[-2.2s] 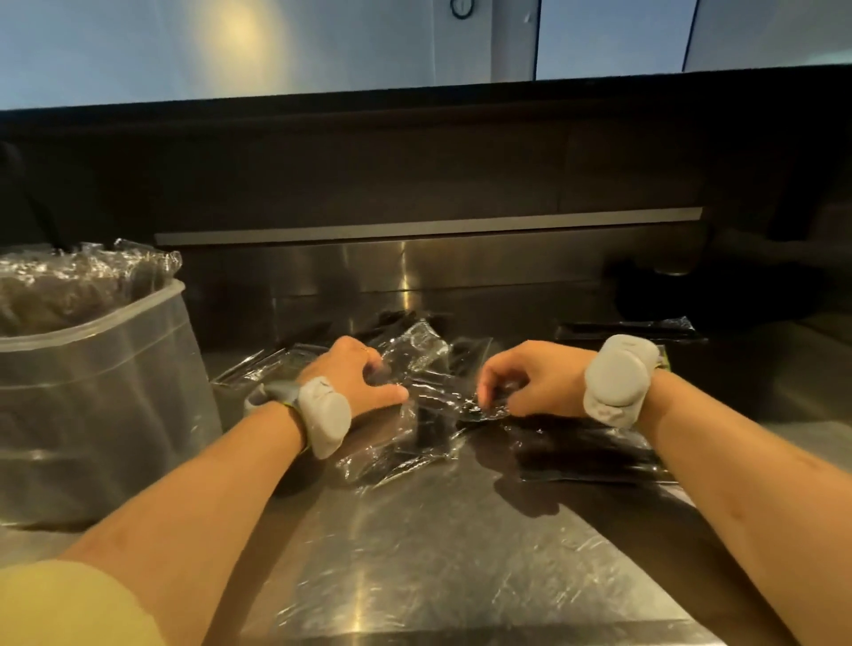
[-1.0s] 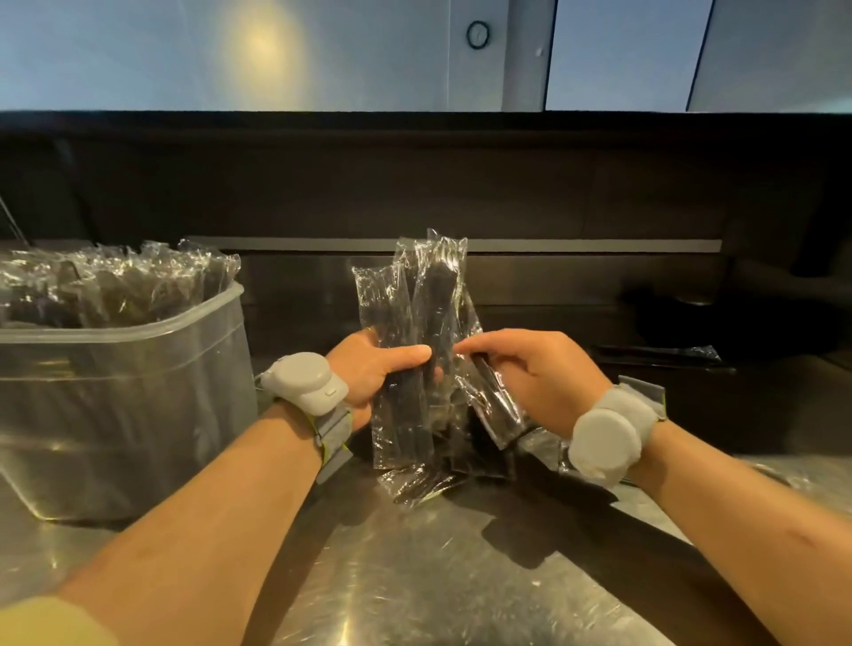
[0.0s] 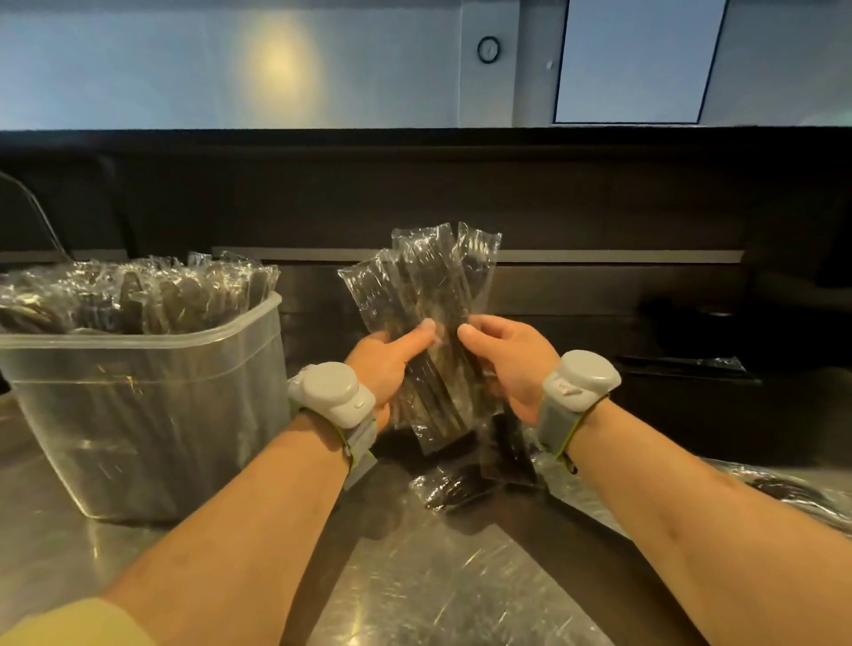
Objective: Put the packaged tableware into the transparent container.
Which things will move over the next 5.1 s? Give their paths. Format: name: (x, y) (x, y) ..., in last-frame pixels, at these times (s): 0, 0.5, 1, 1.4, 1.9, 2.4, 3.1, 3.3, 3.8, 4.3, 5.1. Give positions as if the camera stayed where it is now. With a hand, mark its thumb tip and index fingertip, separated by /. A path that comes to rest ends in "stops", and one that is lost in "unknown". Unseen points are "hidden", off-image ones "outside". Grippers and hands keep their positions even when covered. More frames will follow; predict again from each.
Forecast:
bunch of wrapped black cutlery: (406, 333) (392, 351) (397, 367) (403, 359) (401, 361) (259, 117) (203, 228) (183, 221) (121, 221) (94, 187) (262, 310)
wrapped black cutlery packet: (473, 306) (478, 344) (460, 358) (471, 341) (464, 383) (387, 242) (326, 197) (266, 188) (186, 218) (136, 280) hidden
left hand: (434, 324)/(439, 328) (412, 319)/(419, 339) (440, 354)/(436, 353) (440, 342)/(438, 338) (436, 342)/(432, 333) (293, 171)/(285, 161) (213, 280)/(195, 254) (185, 284)/(185, 259) (157, 233)/(175, 238) (111, 193)/(140, 207) (273, 262)/(318, 259)
right hand: (458, 326)/(444, 323) (474, 318)/(469, 331) (467, 325)/(453, 343) (472, 318)/(458, 315) (439, 351)/(440, 372) (384, 234)/(372, 226) (334, 186)/(313, 171) (270, 187)/(246, 161) (163, 255)/(155, 225) (110, 217)/(119, 213) (344, 197)/(316, 216)

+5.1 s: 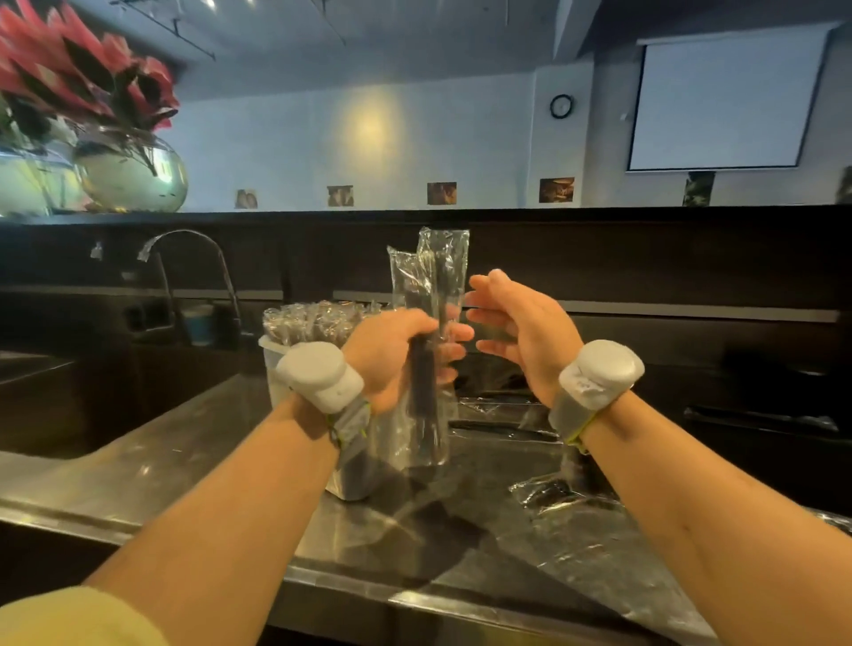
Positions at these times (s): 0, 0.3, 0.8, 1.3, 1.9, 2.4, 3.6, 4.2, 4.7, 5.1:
transparent plastic container: (333, 413) (333, 413) (333, 413) (333, 413) (354, 432) (351, 433) (375, 420) stops
bunch of wrapped black cutlery: (426, 346) (457, 365) (463, 384) (477, 298) (476, 276) (435, 278) hidden hidden hidden hidden
bunch of wrapped black cutlery: (559, 486) (559, 486) (559, 486) (559, 486) (559, 486) (559, 486) (559, 486) (611, 454) (604, 447) (588, 406)
wrapped black cutlery packets: hidden hidden hidden hidden hidden hidden hidden (794, 527) (767, 489) (727, 420)
left hand: (436, 315)/(465, 314) (465, 317)/(483, 330) (486, 365)/(488, 340) (407, 334)/(373, 305) (409, 345)/(393, 313) (379, 331)/(386, 324) (461, 310)/(492, 283) (625, 492)/(591, 447) (561, 473)/(566, 464) (570, 428)/(571, 424)
right hand: (487, 275)/(463, 285) (478, 303)/(463, 320) (455, 320)/(453, 342) (496, 257)/(483, 263) (522, 238)/(507, 246) (468, 233)/(455, 231) (510, 379)/(499, 378) (695, 506)/(695, 484) (694, 473)/(685, 442) (667, 395)/(662, 387)

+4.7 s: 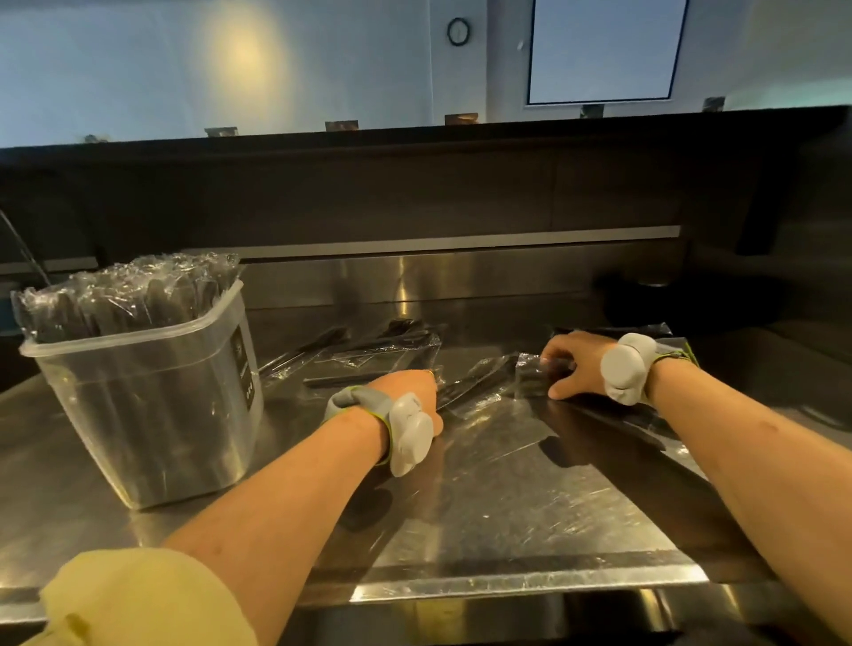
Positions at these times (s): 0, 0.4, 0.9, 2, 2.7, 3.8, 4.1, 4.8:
bunch of wrapped black cutlery: (466, 384) (449, 344) (410, 353) (405, 381) (379, 350) (370, 331) (361, 304) (364, 310)
wrapped black cutlery packets: (599, 400) (559, 343) (448, 366) (453, 373) (450, 339) (447, 332) (431, 345) (424, 349)
left hand: (423, 417)/(430, 406) (430, 370)/(433, 365) (404, 311)/(453, 335) (442, 402)/(451, 400) (414, 374)/(427, 361) (407, 325)/(412, 333) (405, 320)/(395, 311) (409, 315)/(401, 311)
right hand: (547, 394)/(542, 365) (516, 323)/(513, 316) (419, 387)/(409, 363) (480, 347)/(460, 306) (490, 315)/(463, 303) (429, 346)/(419, 341) (423, 353)/(409, 358) (406, 323)/(405, 320)

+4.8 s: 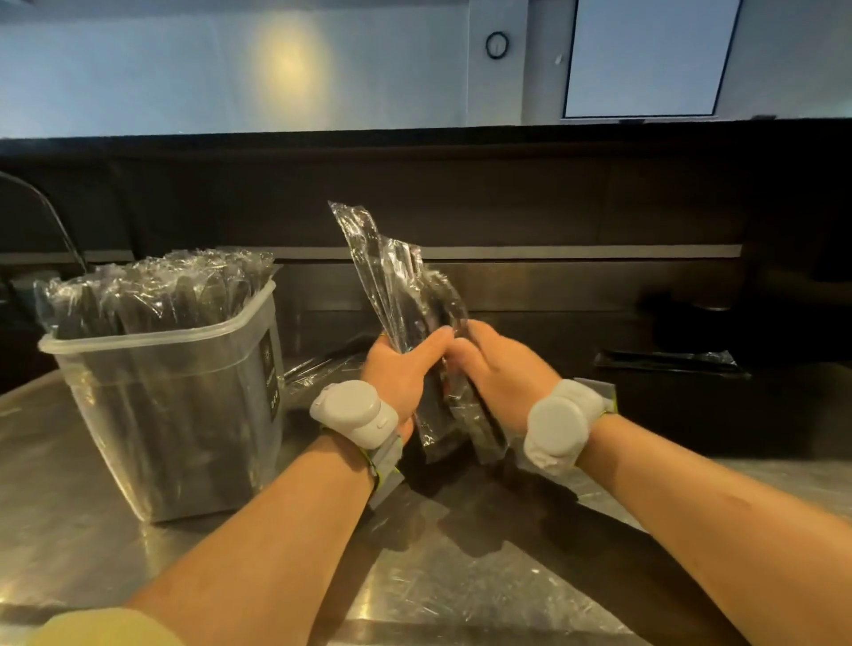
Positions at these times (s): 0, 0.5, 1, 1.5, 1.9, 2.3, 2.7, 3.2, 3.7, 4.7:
transparent plastic container: (173, 406) (173, 406) (173, 406) (201, 413) (225, 409) stops
bunch of wrapped black cutlery: (402, 320) (387, 207) (174, 127) (112, 230) (129, 219) (136, 257) (150, 247) (152, 211) (234, 68) (446, 364)
wrapped black cutlery packets: (463, 366) (480, 354) (366, 188) (240, 168) (244, 172) (192, 195) (199, 209) (220, 288) hidden hidden
left hand: (449, 329)/(439, 323) (406, 269)/(405, 255) (192, 203)/(173, 222) (166, 238)/(172, 266) (199, 237)/(207, 257) (207, 229)/(212, 256) (214, 230)/(214, 255) (202, 223)/(196, 251) (285, 72)/(301, 89) (457, 359)/(461, 369)
right hand: (446, 337)/(443, 333) (463, 345)/(455, 374) (356, 190)/(317, 188) (225, 172)/(192, 183) (217, 193)/(202, 181) (186, 249)/(174, 235) (187, 158)/(189, 129) (220, 299)/(204, 261) (309, 270)/(268, 255) (504, 300)/(493, 304)

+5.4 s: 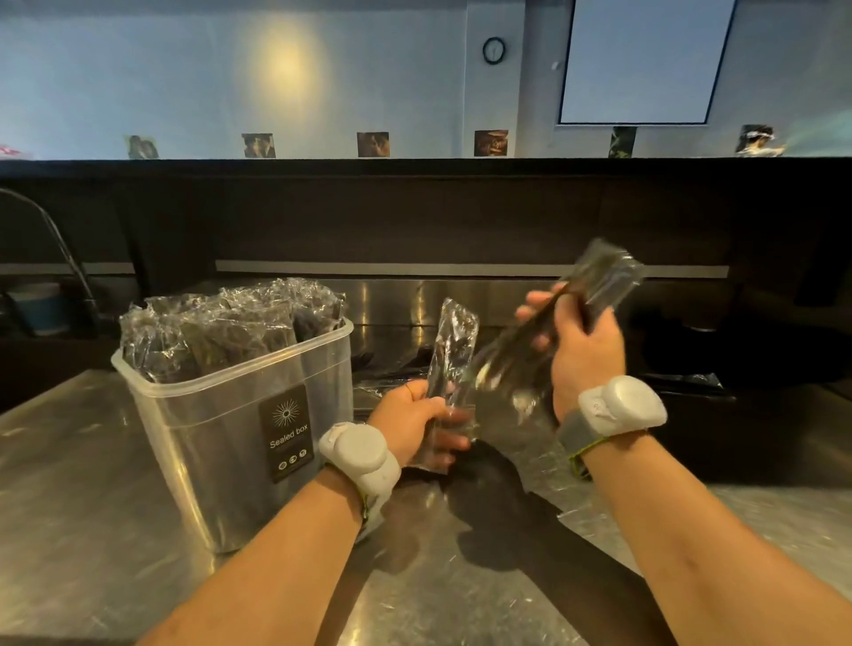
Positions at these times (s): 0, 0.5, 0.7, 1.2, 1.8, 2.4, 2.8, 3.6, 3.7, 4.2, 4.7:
bunch of wrapped black cutlery: (446, 380) (426, 400) (427, 397) (438, 399) (481, 349) (374, 230) (306, 225) (276, 242) (241, 274) (252, 313) (260, 325)
left hand: (444, 402)/(461, 395) (408, 367)/(459, 383) (430, 389)/(457, 392) (404, 361)/(441, 398) (477, 399)/(475, 394) (291, 329)/(277, 290) (252, 310)/(263, 288) (227, 238)/(253, 289) (209, 231)/(243, 262) (263, 282)/(264, 267) (237, 319)/(250, 291)
right hand: (560, 296)/(549, 286) (436, 421)/(409, 405) (478, 351)/(472, 334) (438, 415)/(415, 364) (463, 363)/(450, 361) (376, 220)/(351, 213) (301, 225)/(287, 223) (255, 250)/(241, 238) (228, 302)/(215, 280) (259, 252)/(242, 249) (248, 314)/(244, 297)

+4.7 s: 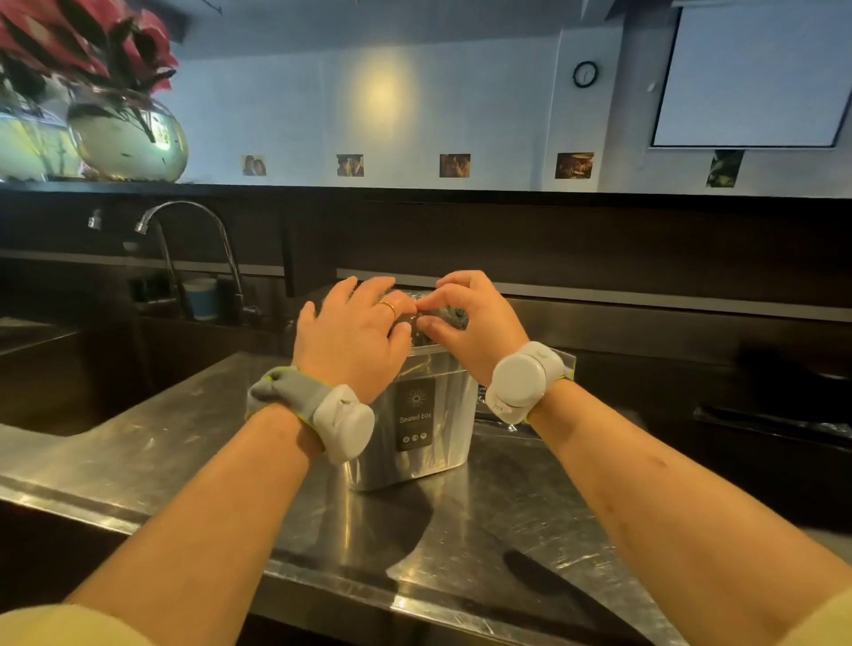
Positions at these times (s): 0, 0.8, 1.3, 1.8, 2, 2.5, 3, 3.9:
bunch of wrapped black cutlery: (519, 390) (519, 390) (514, 384) (537, 388) (589, 413) (591, 417) (585, 360) (593, 416)
wrapped black cutlery packet: hidden hidden (597, 456) (641, 472) (641, 472) (629, 467) (615, 378) (615, 401)
left hand: (405, 320)/(410, 299) (505, 416)/(495, 380) (505, 397)/(483, 363) (531, 407)/(514, 399) (578, 427)/(568, 411) (557, 436)/(556, 408) (545, 394)/(565, 382) (604, 421)/(610, 412)
right hand: (414, 317)/(410, 303) (515, 417)/(517, 381) (588, 452)/(581, 443) (620, 440)/(618, 430) (633, 448)/(634, 439) (615, 494)/(609, 461) (610, 388)/(604, 358) (615, 389)/(615, 325)

